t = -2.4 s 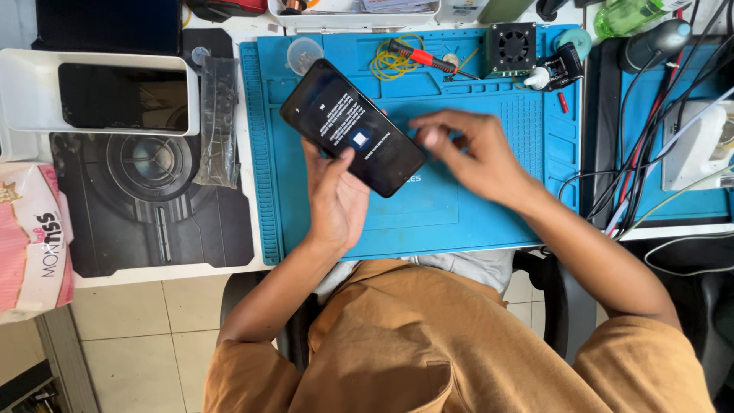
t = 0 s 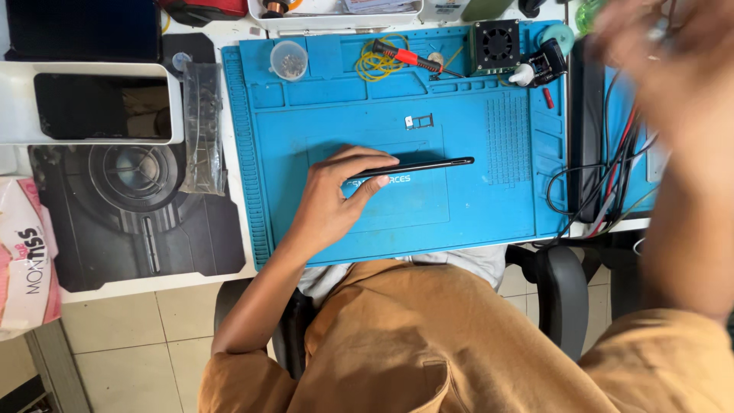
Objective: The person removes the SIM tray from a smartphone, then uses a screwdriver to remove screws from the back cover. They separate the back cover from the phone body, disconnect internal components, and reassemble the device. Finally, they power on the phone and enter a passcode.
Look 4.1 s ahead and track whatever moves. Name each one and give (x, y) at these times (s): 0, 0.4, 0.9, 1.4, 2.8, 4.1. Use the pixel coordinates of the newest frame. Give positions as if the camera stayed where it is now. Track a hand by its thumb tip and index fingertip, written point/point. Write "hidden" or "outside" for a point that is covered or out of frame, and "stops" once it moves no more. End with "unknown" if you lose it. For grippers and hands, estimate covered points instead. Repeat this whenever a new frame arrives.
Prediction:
thin rounded metal pry pick: hidden (464, 166) (466, 174) (466, 175) (440, 168) (404, 177)

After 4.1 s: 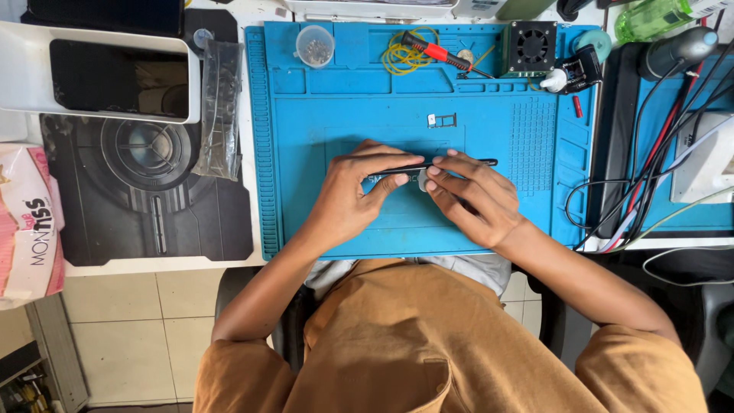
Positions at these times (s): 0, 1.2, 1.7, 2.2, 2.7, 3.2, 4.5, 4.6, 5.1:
black smartphone: (427, 168) (448, 176) (457, 178) (428, 191) (434, 186) (452, 188) (477, 182) (471, 175) (484, 175)
thin rounded metal pry pick: (424, 180) (465, 187) (443, 195) (462, 196) (490, 205) (483, 190) (496, 188) (502, 186) (505, 188)
left hand: (406, 179)/(419, 159) (442, 182)/(433, 169) (435, 184)/(432, 162) (450, 199)/(434, 170) (459, 195)/(455, 166) (474, 195)/(472, 170) (496, 193)/(492, 157) (504, 189)/(472, 130) (509, 178)/(441, 127)
right hand: (426, 182)/(436, 185) (468, 184)/(481, 190) (441, 195)/(454, 200) (458, 192)/(479, 198) (474, 202)/(503, 210) (487, 193)/(513, 197) (496, 196)/(514, 203) (505, 184)/(522, 192) (506, 180)/(521, 185)

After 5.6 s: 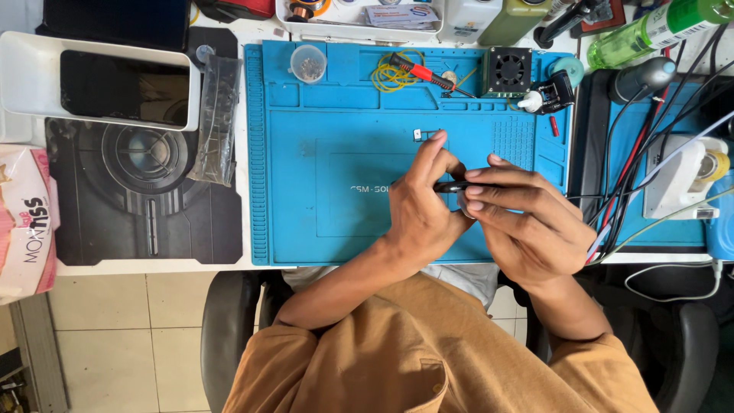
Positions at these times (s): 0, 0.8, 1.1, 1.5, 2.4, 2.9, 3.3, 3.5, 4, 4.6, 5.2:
black smartphone: (459, 186) (469, 190) (446, 192) (405, 186) (404, 180) (400, 181) (388, 181) (385, 182) (395, 178) stops
thin rounded metal pry pick: (464, 202) (494, 205) (504, 206) (455, 202) (433, 193) (432, 186) (407, 189) (408, 184) (415, 183) (426, 181) (419, 181)
left hand: (475, 188)/(440, 135) (505, 203)/(523, 143) (463, 197)/(492, 161) (432, 194)/(440, 163) (410, 190)/(411, 175) (398, 194)/(398, 169) (391, 193)/(388, 175) (391, 193)/(388, 175) (398, 187)/(386, 162) (410, 184)/(402, 163) (409, 186)/(402, 163)
right hand: (465, 199)/(476, 198) (539, 217)/(527, 199) (507, 206)/(509, 203) (452, 200)/(461, 202) (430, 190)/(437, 192) (432, 188)/(434, 184) (404, 191)/(411, 189) (409, 186)/(409, 181) (445, 176)/(457, 167) (425, 182)/(436, 177) (420, 182)/(431, 177)

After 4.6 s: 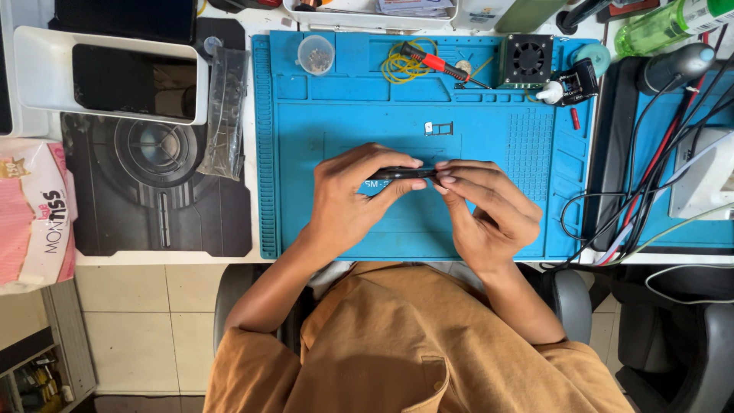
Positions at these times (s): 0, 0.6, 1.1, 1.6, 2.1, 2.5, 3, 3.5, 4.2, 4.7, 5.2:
black smartphone: (408, 173) (405, 174) (405, 175) (406, 179) (414, 170) (438, 170) (434, 170) (451, 169) (472, 166) (460, 159) (434, 160)
thin rounded metal pry pick: (437, 179) (430, 179) (425, 180) (436, 179) (448, 179) (464, 178) (476, 173) (490, 179) (497, 169) (502, 162) (478, 175)
left hand: (420, 182)/(413, 160) (419, 184)/(413, 161) (421, 184)/(414, 163) (417, 186)/(415, 165) (427, 187)/(420, 162) (445, 189)/(445, 161) (460, 184)/(463, 145) (481, 176)/(465, 156) (490, 177)/(490, 153) (493, 164)/(429, 114) (480, 177)/(442, 120)
right hand: (436, 180)/(448, 175) (431, 180)/(442, 176) (426, 183)/(438, 181) (427, 180)/(438, 180) (447, 186)/(465, 190) (464, 181)/(482, 184) (477, 175)/(496, 180) (490, 171)/(507, 179) (498, 187)/(503, 183) (511, 164)/(518, 155) (484, 176)/(496, 170)

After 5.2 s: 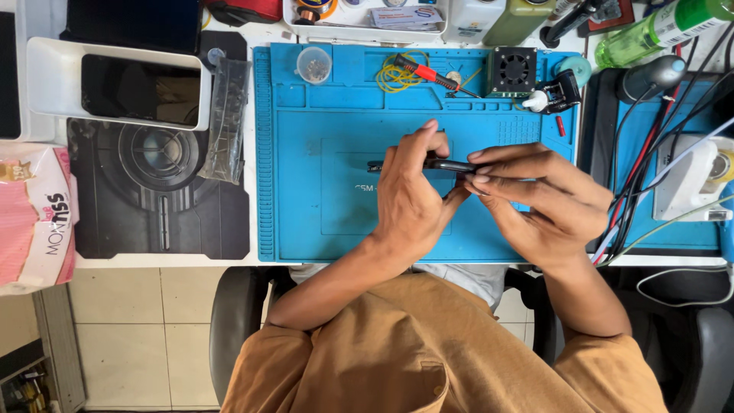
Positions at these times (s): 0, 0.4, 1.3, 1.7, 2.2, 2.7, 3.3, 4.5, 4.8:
black smartphone: (424, 165) (428, 168) (455, 169) (437, 175) (424, 174) (433, 159) (393, 150) (412, 182) (407, 187)
black phone back cover: hidden hidden hidden hidden hidden hidden (406, 143) (418, 179) (417, 186)
thin rounded metal pry pick: (466, 178) (464, 180) (510, 177) (504, 178) (489, 170) (473, 165) (445, 149) (457, 160) (451, 167)
left hand: (469, 183)/(431, 127) (469, 180)/(439, 133) (463, 190)/(452, 124) (423, 180)/(449, 143) (419, 181)/(434, 154) (445, 222)/(415, 146) (421, 188)/(406, 125) (387, 213)/(383, 140) (375, 215)/(372, 150)
right hand: (472, 179)/(482, 172) (467, 184)/(478, 176) (512, 173)/(514, 167) (510, 181)/(508, 172) (494, 173)/(498, 165) (490, 159)/(488, 141) (425, 223)/(441, 133) (440, 220)/(448, 141) (438, 223)/(440, 152)

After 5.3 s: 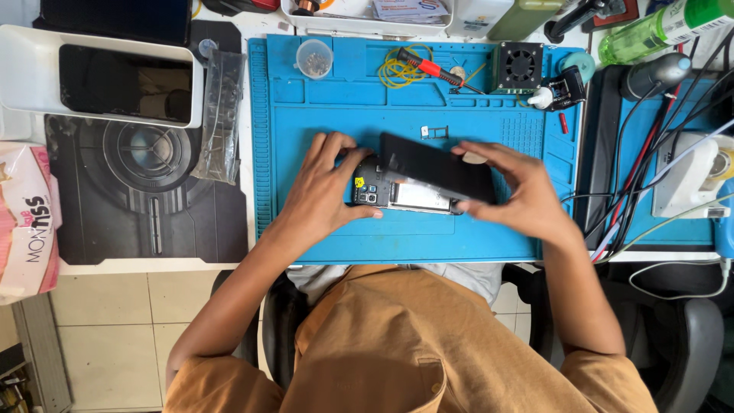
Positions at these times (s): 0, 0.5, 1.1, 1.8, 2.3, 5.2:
black phone back cover: (438, 169) (490, 82) (490, 84) (417, 128) stops
SIM tray: (435, 132) (435, 132) (439, 136) (426, 124) stops
left hand: (376, 220)/(364, 151) (401, 170)/(394, 134) (426, 138)/(418, 135) (415, 124)/(410, 121) (391, 135)/(393, 96) (367, 217)/(373, 155)
right hand: (463, 206)/(462, 144) (562, 72)/(519, 101) (543, 77)/(541, 82) (449, 104)/(436, 89) (450, 158)/(453, 95) unknown

